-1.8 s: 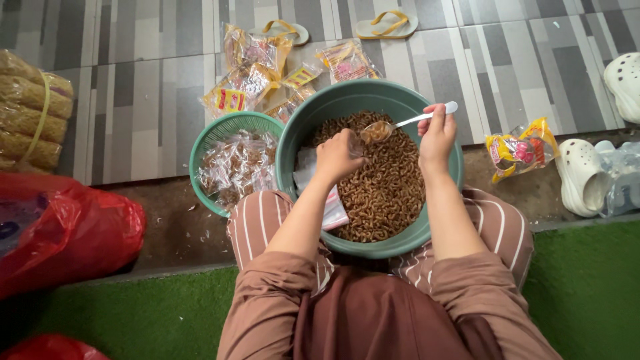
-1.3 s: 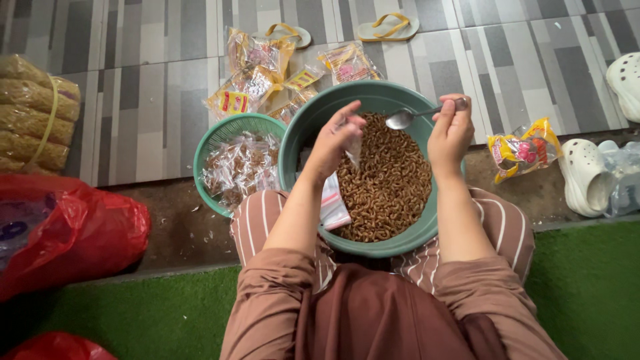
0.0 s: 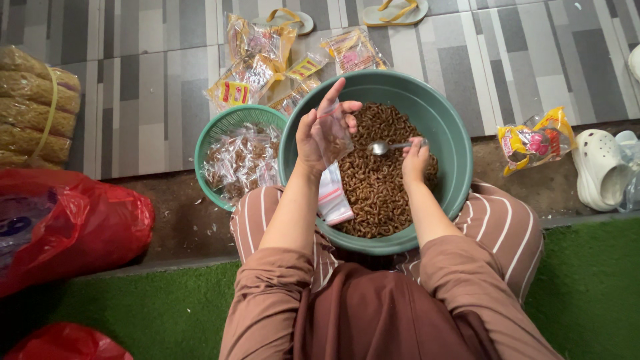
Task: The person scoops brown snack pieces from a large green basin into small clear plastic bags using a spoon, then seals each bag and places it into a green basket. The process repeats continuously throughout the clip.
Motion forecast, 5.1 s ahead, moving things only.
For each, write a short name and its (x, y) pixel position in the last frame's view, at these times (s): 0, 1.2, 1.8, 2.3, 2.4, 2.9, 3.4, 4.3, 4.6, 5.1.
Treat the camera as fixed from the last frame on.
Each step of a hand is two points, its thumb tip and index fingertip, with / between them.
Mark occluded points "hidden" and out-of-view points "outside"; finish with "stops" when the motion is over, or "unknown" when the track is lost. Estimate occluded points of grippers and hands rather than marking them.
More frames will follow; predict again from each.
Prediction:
metal spoon: (395, 147) (391, 144) (434, 108) (424, 110) (424, 107) (408, 144) hidden hidden hidden hidden
small clear zip bag: (335, 134) (333, 134) (357, 126) (356, 127) (358, 141) (326, 141) (360, 128) (387, 136) (385, 136) (382, 143)
left hand: (311, 110)/(343, 80) (305, 108)/(342, 78) (373, 139)/(358, 90) (377, 138)/(356, 87) (370, 127)/(343, 78) (301, 119)/(327, 71) (378, 143)/(356, 87) (377, 126)/(375, 127) (376, 129)/(377, 128) (382, 136)/(382, 135)
right hand: (418, 137)/(410, 140) (418, 136)/(408, 137) (484, 93)/(469, 98) (462, 105)/(450, 105) (452, 97)/(446, 97) (413, 140)/(410, 141) (397, 125)/(406, 101) (402, 127)/(407, 111) (395, 131)/(397, 108) (388, 139)/(391, 135)

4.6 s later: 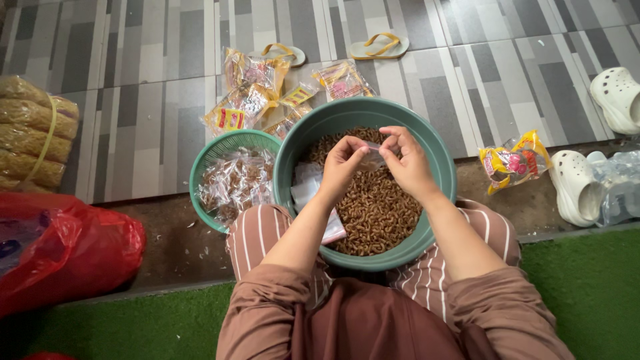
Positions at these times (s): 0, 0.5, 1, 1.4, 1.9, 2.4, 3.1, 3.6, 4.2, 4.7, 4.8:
small clear zip bag: (372, 156) (369, 162) (358, 153) (284, 140) hidden hidden hidden hidden hidden hidden hidden
left hand: (364, 149)/(364, 149) (369, 156)/(370, 155) (350, 141)/(352, 142) (268, 131)/(262, 122) (247, 286)/(242, 275) (266, 296)/(262, 277) (272, 283)/(268, 263) (261, 279)/(257, 271) (249, 291)/(250, 283) (246, 303)/(244, 302) (233, 297)/(231, 296)
right hand: (381, 151)/(382, 130) (375, 158)/(377, 155) (374, 157)/(379, 156) (374, 159)/(377, 142) (371, 163)/(371, 134) (355, 171)/(351, 144) (353, 178)/(347, 154) (355, 182)/(351, 155) (323, 194)/(326, 183) (326, 191)/(330, 187) (328, 189)/(332, 187)

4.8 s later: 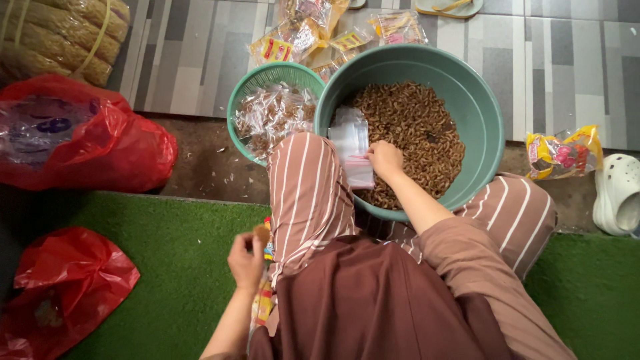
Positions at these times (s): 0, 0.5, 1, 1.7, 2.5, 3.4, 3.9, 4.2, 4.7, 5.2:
metal spoon: (432, 137) (432, 137) (432, 137) hidden hidden hidden hidden (449, 124) (436, 144) (449, 109)
small clear zip bag: (357, 160) (377, 153) (385, 150) (414, 113) (424, 94) (429, 104) (415, 84) stops
round golden cracker: (261, 235) (292, 213) (308, 231) (329, 257) (329, 257) hidden hidden hidden hidden hidden
left hand: (256, 237)/(254, 235) (297, 224)/(291, 227) (343, 276)/(351, 270) (419, 111)/(413, 114) (423, 105)/(417, 107) (436, 109)/(430, 96) (430, 89)/(418, 81) (430, 87)/(417, 80) (431, 87)/(420, 78) (428, 91)/(423, 66)
right hand: (365, 156)/(370, 154) (386, 151)/(388, 149) (393, 148)/(395, 145) (423, 125)/(423, 127) (440, 101)/(441, 104) (435, 107)/(437, 98) (446, 125)/(446, 127) (467, 115)/(461, 115) (464, 135)/(449, 137) (488, 106)/(471, 106)

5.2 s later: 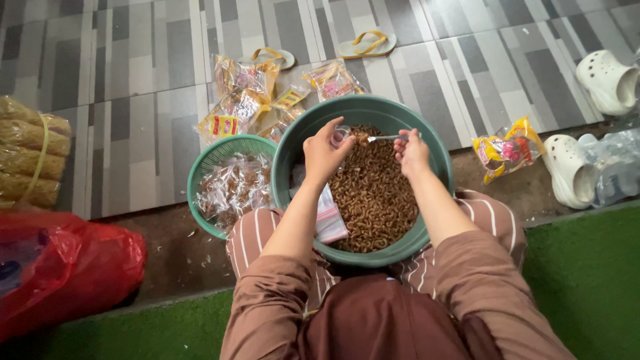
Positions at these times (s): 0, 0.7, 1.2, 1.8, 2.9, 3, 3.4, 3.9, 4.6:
metal spoon: (385, 138) (384, 127) (417, 112) (379, 169) hidden hidden hidden (377, 177) (371, 166)
small clear zip bag: (340, 137) (357, 144) (344, 151) (318, 149) (374, 148) (374, 149) (364, 154) (332, 136) (327, 128)
left hand: (352, 140)/(342, 119) (367, 156)/(352, 132) (340, 133)/(340, 109) (292, 131)/(325, 100) (368, 162)/(373, 156) (375, 168)/(373, 163) (355, 144)/(366, 149) (318, 130)/(324, 133) (318, 125)/(326, 126)
right hand: (416, 129)/(402, 133) (410, 102)/(397, 115) (450, 103)/(438, 106) (386, 158)/(385, 157) (389, 138)/(386, 136) (388, 139)/(385, 138) (380, 145)/(376, 141) (376, 186)/(380, 167) (381, 153)/(379, 154)

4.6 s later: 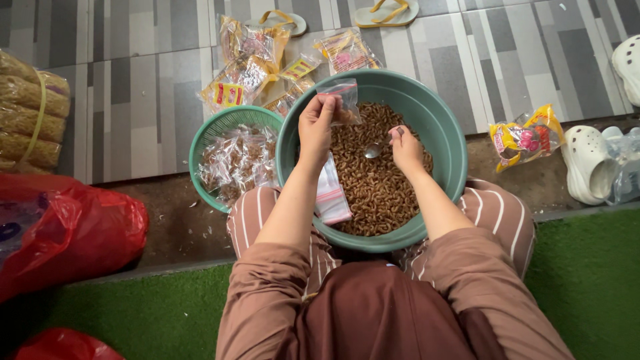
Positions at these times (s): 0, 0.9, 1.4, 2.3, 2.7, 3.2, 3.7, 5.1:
metal spoon: (383, 145) (388, 151) (384, 150) (437, 96) (428, 109) (397, 148) (396, 190) (396, 190)
small clear zip bag: (340, 102) (335, 110) (342, 104) (365, 123) (366, 123) (358, 113) (368, 121) (373, 138)
left hand: (331, 98)/(339, 100) (326, 98)/(324, 99) (330, 98)/(339, 102) (356, 115)/(361, 113) (357, 112)/(366, 110) (348, 111)/(346, 110) (358, 113)/(359, 115) (375, 127)/(375, 129)
right hand: (394, 132)/(392, 133) (408, 138)/(400, 140) (401, 140)/(394, 142) (482, 84)/(468, 87) (449, 103)/(440, 101) (405, 137)/(402, 136) (385, 120)/(381, 113) (380, 131)/(385, 113)

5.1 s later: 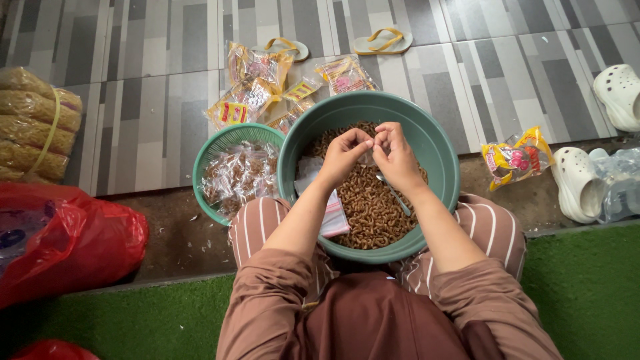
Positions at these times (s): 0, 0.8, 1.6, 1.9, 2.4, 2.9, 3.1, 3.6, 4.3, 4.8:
small clear zip bag: (368, 153) (367, 153) (365, 145) (365, 142) (365, 142) (337, 124) (255, 107) hidden hidden hidden
left hand: (370, 143)/(370, 144) (370, 142)/(370, 143) (361, 133)/(361, 136) (358, 131)/(357, 132) (358, 129)/(358, 131) (321, 110)/(324, 113) (234, 98)/(238, 98) (173, 107)/(159, 102) (224, 111)/(217, 105) (254, 122)/(250, 117)
right hand: (374, 146)/(379, 129) (375, 147)/(380, 130) (375, 148)/(380, 129) (376, 147)/(381, 129) (377, 147)/(382, 129) (368, 153)/(371, 134) (331, 198)/(325, 184) (298, 310)/(277, 295) (292, 310)/(277, 304) (295, 313)/(295, 305)

